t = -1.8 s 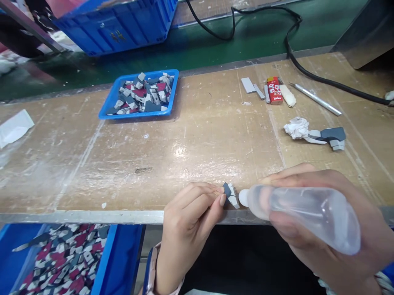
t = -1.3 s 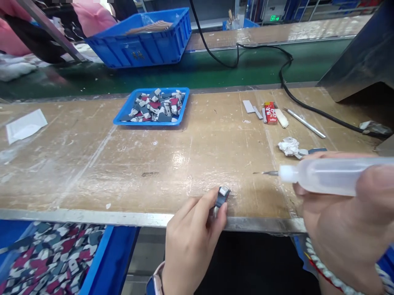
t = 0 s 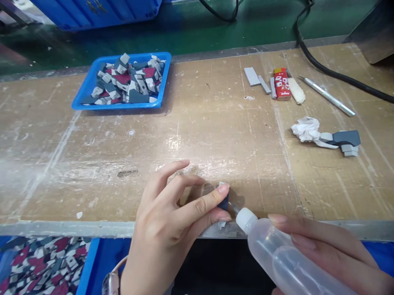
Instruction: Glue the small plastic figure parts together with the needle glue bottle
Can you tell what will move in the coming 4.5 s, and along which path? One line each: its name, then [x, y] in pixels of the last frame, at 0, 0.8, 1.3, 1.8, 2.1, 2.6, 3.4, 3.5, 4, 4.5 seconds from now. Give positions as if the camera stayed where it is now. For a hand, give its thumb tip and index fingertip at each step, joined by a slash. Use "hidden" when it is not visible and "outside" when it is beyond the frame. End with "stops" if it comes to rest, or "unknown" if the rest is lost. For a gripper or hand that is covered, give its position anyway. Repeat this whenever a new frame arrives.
translucent needle glue bottle: hidden hidden [343, 180] [313, 171] stops
slate-blue and light gray figure part: [224, 202] [224, 209] [229, 213] [238, 255] outside outside outside outside hidden outside
left hand: [217, 206]/[227, 191] [221, 208]/[226, 193] [233, 224]/[228, 194] [227, 255]/[235, 239] outside outside unknown

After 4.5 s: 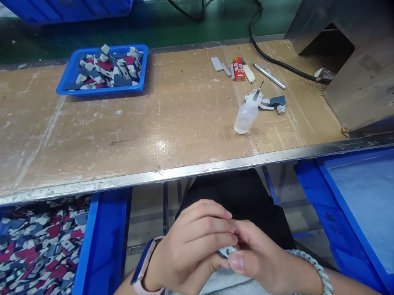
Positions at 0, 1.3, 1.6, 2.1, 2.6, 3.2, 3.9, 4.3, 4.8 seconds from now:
slate-blue and light gray figure part: [227, 252] [226, 220] [224, 230] [234, 252] [231, 257] [214, 232] [220, 224] [221, 221] [220, 226]
left hand: [238, 274]/[244, 247] [239, 234]/[241, 219] [241, 251]/[241, 230] [255, 282]/[250, 255] [248, 283]/[242, 256] [217, 243]/[222, 229] [224, 214]/[228, 220] [226, 211]/[231, 219] [225, 215]/[228, 221]
right hand: [222, 266]/[224, 257] [228, 224]/[235, 230] [228, 235]/[235, 239] [239, 268]/[232, 261] [240, 285]/[228, 269] [214, 228]/[214, 252] [224, 211]/[216, 235] [224, 209]/[216, 231] [222, 210]/[213, 236]

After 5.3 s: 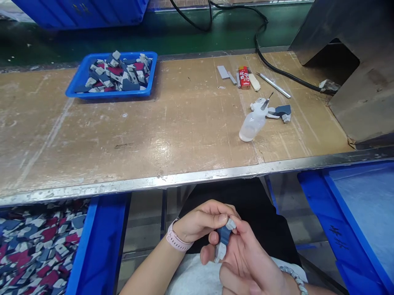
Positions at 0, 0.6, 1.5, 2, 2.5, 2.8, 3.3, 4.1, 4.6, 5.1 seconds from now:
left hand: [232, 219]/[235, 232] [236, 223]/[242, 231] [234, 227]/[238, 235] stops
right hand: [234, 214]/[204, 263] [236, 213]/[210, 247] [237, 218]/[207, 256] [236, 217]/[215, 249] stops

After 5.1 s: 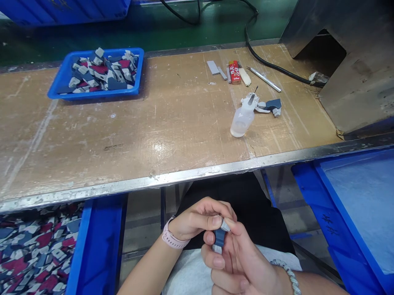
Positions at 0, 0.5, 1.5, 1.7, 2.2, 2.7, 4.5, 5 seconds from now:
slate-blue and light gray figure part: [220, 237] [220, 237] [220, 233] [220, 233] [221, 232] [219, 228] [335, 172] [335, 172]
slate-blue and light gray figure part: [273, 105] [273, 105] [273, 105] [273, 105] [273, 105] [273, 105] [273, 105] [274, 97]
left hand: [224, 223]/[228, 230] [224, 223]/[228, 229] [222, 221]/[228, 224] [223, 220]/[229, 222] [224, 218]/[228, 224] [219, 213]/[229, 224] unknown
right hand: [226, 214]/[210, 244] [226, 215]/[211, 244] [229, 213]/[211, 241] [229, 213]/[211, 240] [230, 212]/[211, 238] [234, 203]/[209, 238] [266, 150]/[253, 161] [274, 107]/[268, 94]

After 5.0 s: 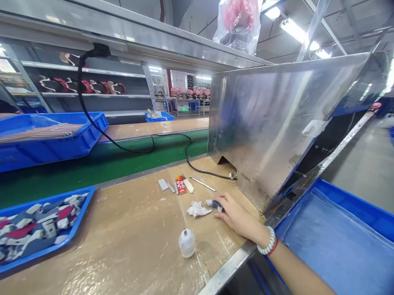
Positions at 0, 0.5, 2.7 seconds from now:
slate-blue and light gray figure part: [215, 205] outside outside
right hand: [218, 213]/[211, 202] outside [205, 287]/outside

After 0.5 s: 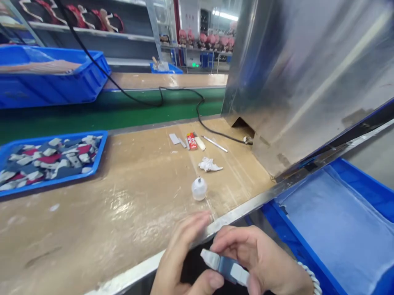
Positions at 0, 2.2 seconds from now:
slate-blue and light gray figure part: [225, 267] [172, 263]
right hand: outside/[215, 248] [213, 223]/[199, 227]

